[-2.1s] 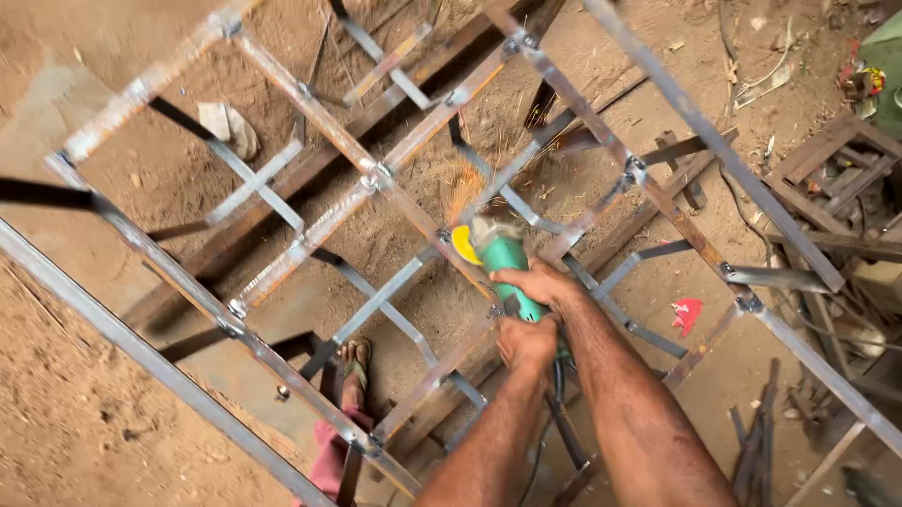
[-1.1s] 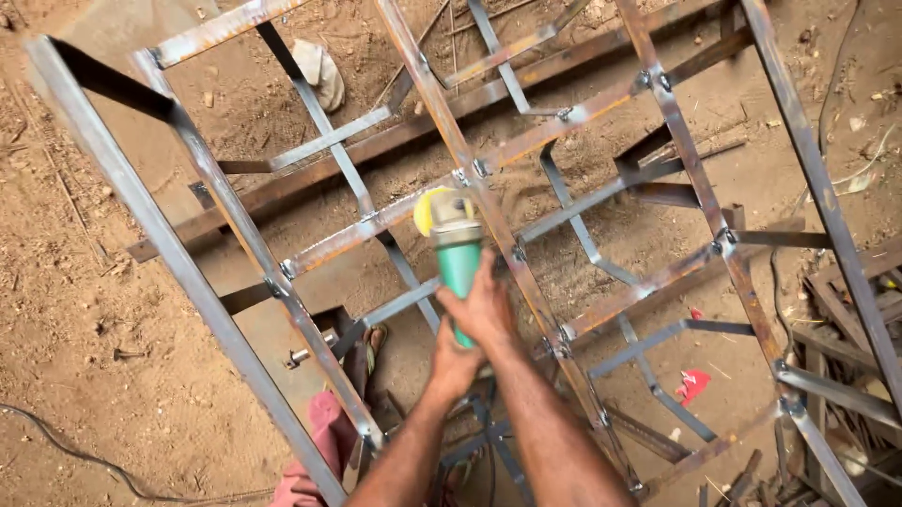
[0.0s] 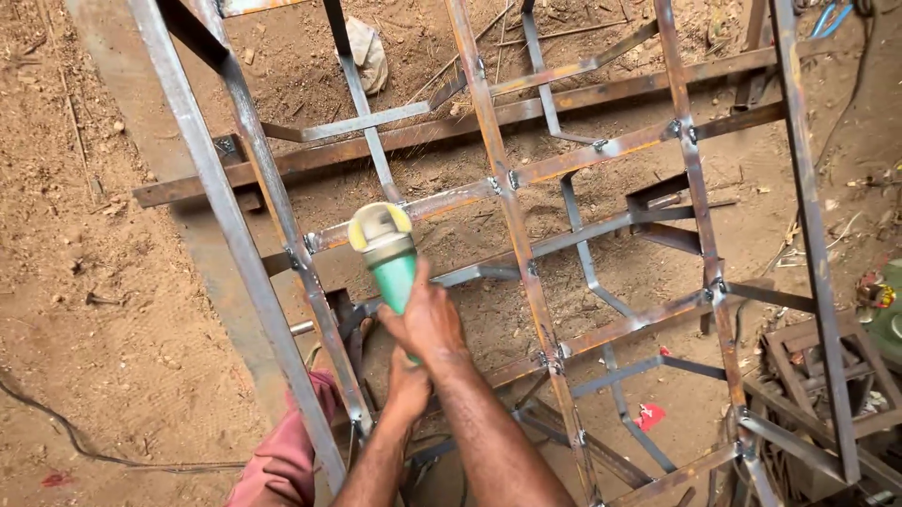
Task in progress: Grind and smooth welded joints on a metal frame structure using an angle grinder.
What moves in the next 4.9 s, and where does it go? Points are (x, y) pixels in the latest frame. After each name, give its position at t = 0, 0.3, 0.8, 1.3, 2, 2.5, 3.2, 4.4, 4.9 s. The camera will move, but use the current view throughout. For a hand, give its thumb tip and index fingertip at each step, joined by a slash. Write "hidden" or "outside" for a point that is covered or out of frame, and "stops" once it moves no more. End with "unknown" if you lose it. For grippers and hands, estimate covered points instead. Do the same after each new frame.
green angle grinder with yellow disc: (393, 273) (458, 268) (374, 292) (358, 289) (415, 337) (380, 347) (400, 358) (372, 283) (449, 255)
left hand: (444, 347)/(439, 328) (480, 354)/(462, 316) (437, 355)/(388, 329) (389, 345)/(372, 328) (460, 410)/(423, 397) (433, 407)/(393, 415) (446, 432)/(415, 416) (285, 342)/(240, 323) (292, 333)/(277, 340)
right hand: (383, 307)/(423, 257) (434, 292)/(487, 262) (368, 330)/(402, 270) (353, 326)/(383, 265) (394, 356)/(412, 322) (368, 354)/(368, 350) (383, 379)/(389, 354) (356, 304)/(402, 258) (428, 266)/(472, 239)

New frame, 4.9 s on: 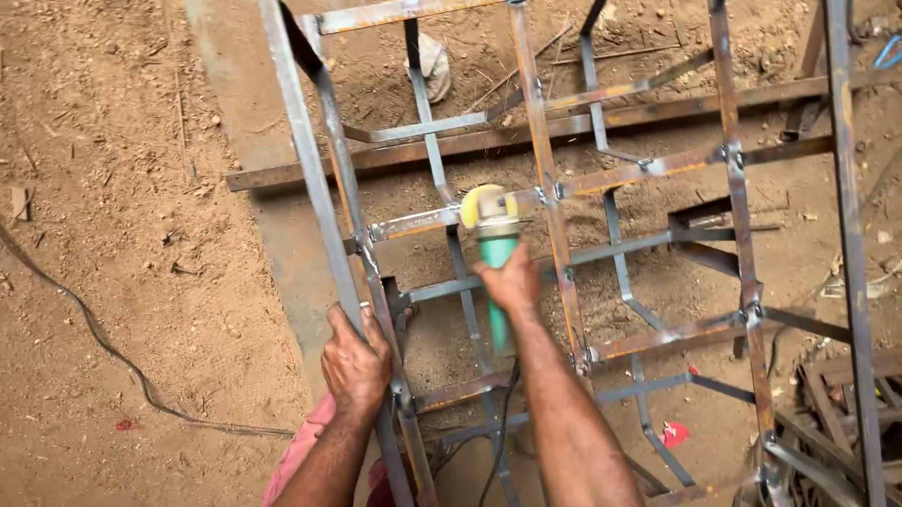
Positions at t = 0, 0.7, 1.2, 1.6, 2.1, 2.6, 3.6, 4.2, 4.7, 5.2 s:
green angle grinder with yellow disc: (498, 256) (663, 493) outside outside outside (796, 504) (780, 488) outside outside outside
left hand: (363, 311)/(348, 316) (360, 301)/(319, 286) outside unknown
right hand: (478, 265)/(519, 243) (659, 505)/(651, 464) outside outside outside outside (775, 499)/outside outside outside outside/(791, 506)

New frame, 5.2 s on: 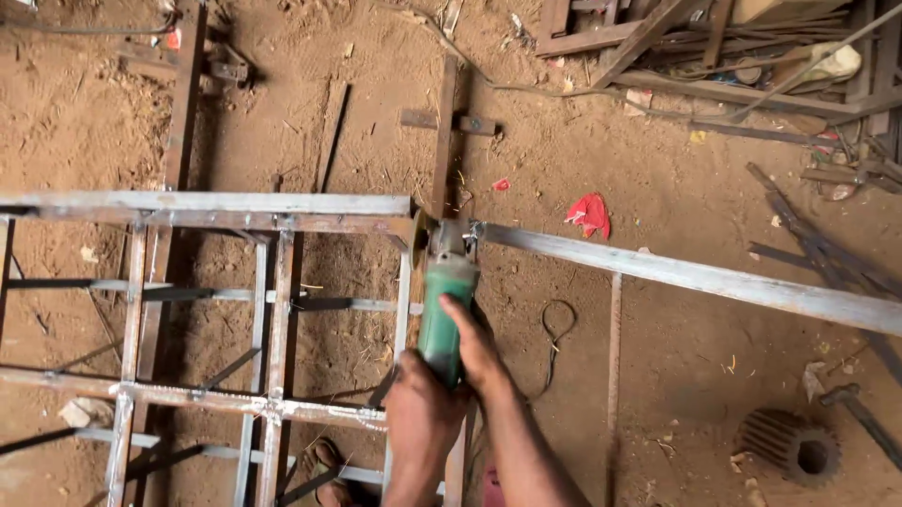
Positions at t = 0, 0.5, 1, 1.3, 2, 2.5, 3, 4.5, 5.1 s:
green angle grinder with yellow disc: (447, 296) (489, 267) (486, 263) (486, 267) (484, 252) (460, 286) (458, 298) (422, 307) (437, 291)
left hand: (462, 386)/(418, 366) (554, 337)/(544, 319) (560, 326)/(551, 307) (542, 336)/(542, 318) (543, 311)/(534, 287) (514, 379)/(497, 349) (479, 392)/(452, 352) (436, 382)/(404, 325) (463, 380)/(453, 347)
right hand: (443, 300)/(434, 297) (479, 251)/(488, 241) (472, 236)/(471, 236) (467, 243)/(485, 226) (458, 231)/(470, 226) (440, 277)/(454, 255) (448, 293)/(450, 285) (396, 331)/(447, 309) (407, 302)/(453, 276)

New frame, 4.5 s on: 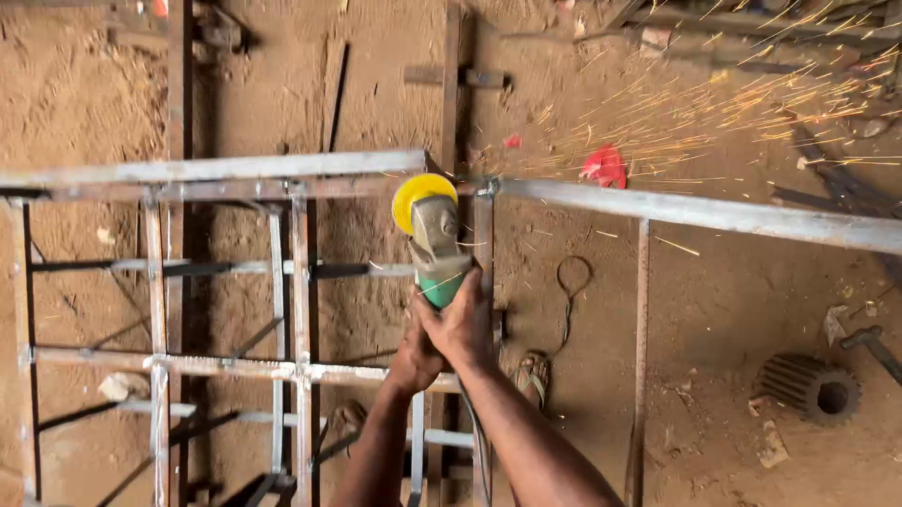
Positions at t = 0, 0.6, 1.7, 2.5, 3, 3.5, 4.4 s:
green angle grinder with yellow disc: (440, 265) (455, 247) (479, 251) (495, 209) (499, 232) (448, 270) (457, 259)
left hand: (458, 338)/(423, 284) (487, 334)/(474, 303) (516, 328)/(459, 310) (575, 282)/(501, 256) (559, 299)/(493, 276) (469, 354)/(432, 310) (483, 350)/(468, 306)
right hand: (415, 290)/(466, 265) (426, 258)/(470, 230) (491, 229)/(464, 250) (501, 179)/(485, 192) (502, 209)/(489, 231) (416, 303)/(458, 261) (428, 282)/(466, 247)

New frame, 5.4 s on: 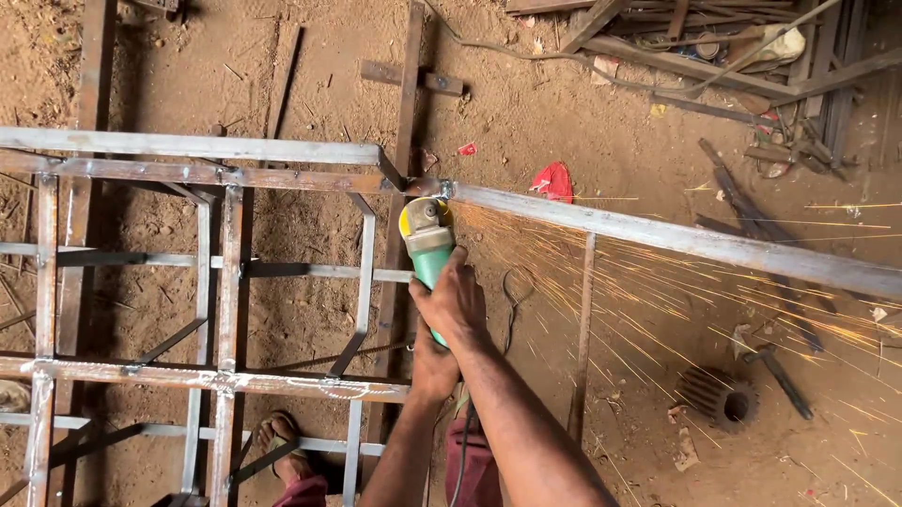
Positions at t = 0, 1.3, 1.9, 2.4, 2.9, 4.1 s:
green angle grinder with yellow disc: (431, 261) (443, 234) (430, 274) (436, 467) (295, 443) (277, 220)
left hand: (481, 339)/(439, 305) (490, 299)/(454, 265) (450, 373)/(402, 300) unknown
right hand: (412, 281)/(456, 256) (427, 254)/(466, 205) (405, 302)/(459, 258) (433, 504)/(433, 483) (252, 476)/(284, 419) (257, 242)/(308, 203)

